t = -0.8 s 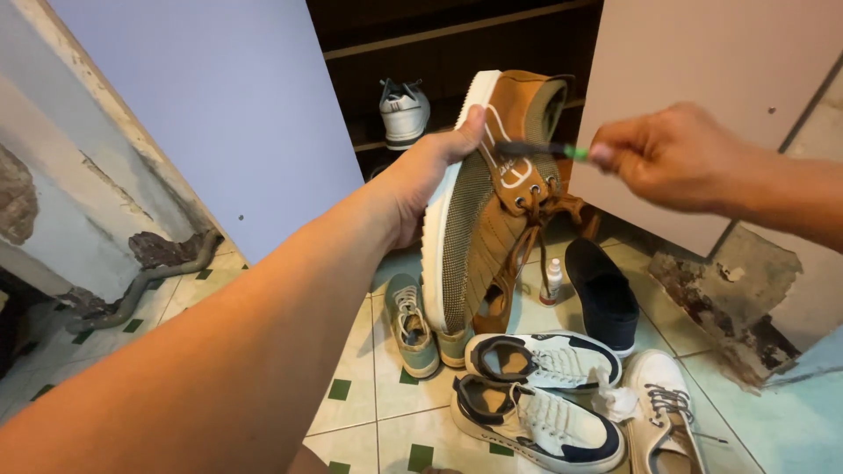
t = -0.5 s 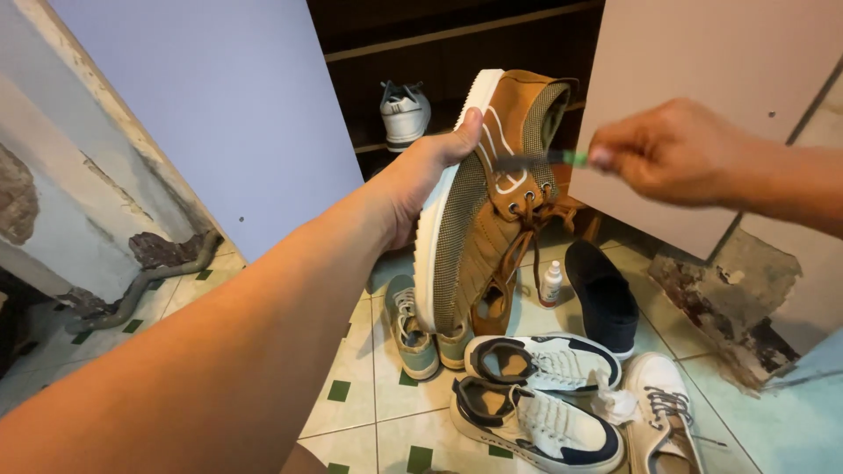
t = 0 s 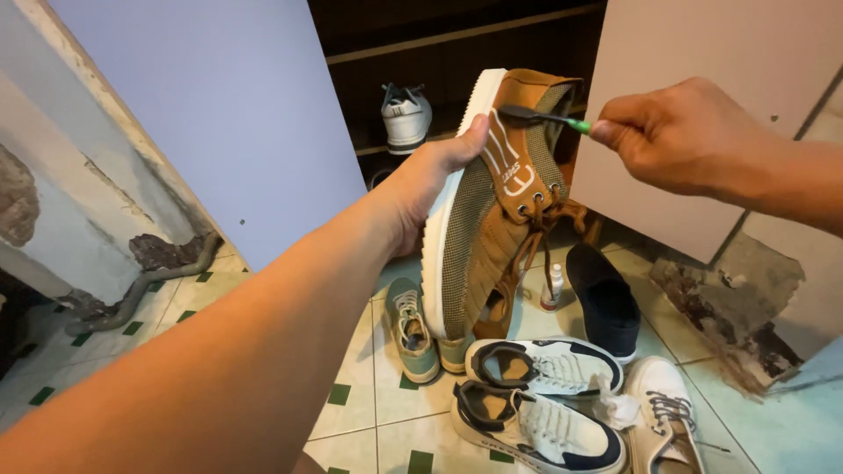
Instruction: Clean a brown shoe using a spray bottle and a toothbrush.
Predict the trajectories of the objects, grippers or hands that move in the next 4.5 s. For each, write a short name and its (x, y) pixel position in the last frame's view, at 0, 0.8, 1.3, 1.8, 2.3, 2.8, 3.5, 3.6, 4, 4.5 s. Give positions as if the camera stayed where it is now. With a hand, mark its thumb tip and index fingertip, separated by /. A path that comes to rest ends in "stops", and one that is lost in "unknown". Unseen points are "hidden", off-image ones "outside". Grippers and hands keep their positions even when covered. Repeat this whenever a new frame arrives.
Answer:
brown sneaker with white sole: (493, 204) (505, 200) (480, 142) (436, 114) (429, 117) (432, 138) (468, 153) (477, 153) (497, 111) (488, 44)
green and black toothbrush: (577, 125) (576, 99) (547, 188) (565, 201) (547, 147) (517, 209) (578, 213) (585, 202) (585, 103) (548, 52)
left hand: (482, 117)/(512, 163) (460, 104)/(514, 148) (425, 80)/(474, 100) (365, 77)/(400, 69) (360, 76)/(408, 77) (362, 104)/(402, 103) (439, 126)/(457, 137) (424, 119)/(453, 135) (427, 72)/(468, 110) (454, 12)/(448, 30)
right hand: (606, 121)/(607, 128) (596, 118)/(599, 132) (572, 183)/(579, 201) (575, 200)/(588, 219) (561, 163)/(563, 180) (542, 217)/(546, 221) (560, 186)/(542, 207) (568, 178)/(557, 194) (558, 86)/(562, 96) (536, 31)/(536, 37)

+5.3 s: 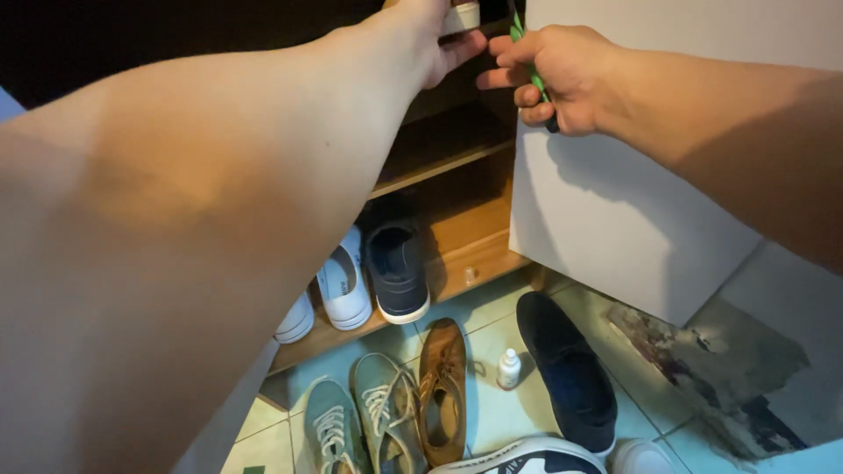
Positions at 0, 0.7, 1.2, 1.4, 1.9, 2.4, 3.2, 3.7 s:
green and black toothbrush: (524, 55) (527, 68) (547, 152) (548, 222) (556, 321) (571, 350) (581, 408) (605, 323)
black slip-on shoe: (569, 373) (569, 373) (569, 373) (569, 373) (569, 373) (569, 373) (563, 362) (567, 347)
right hand: (507, 60)/(493, 49) (514, 82)/(498, 74) (531, 153)/(516, 160) (535, 246)/(525, 246) (536, 345)/(550, 347) (557, 371)/(571, 371) (588, 442)/(594, 408) (600, 354)/(600, 348)

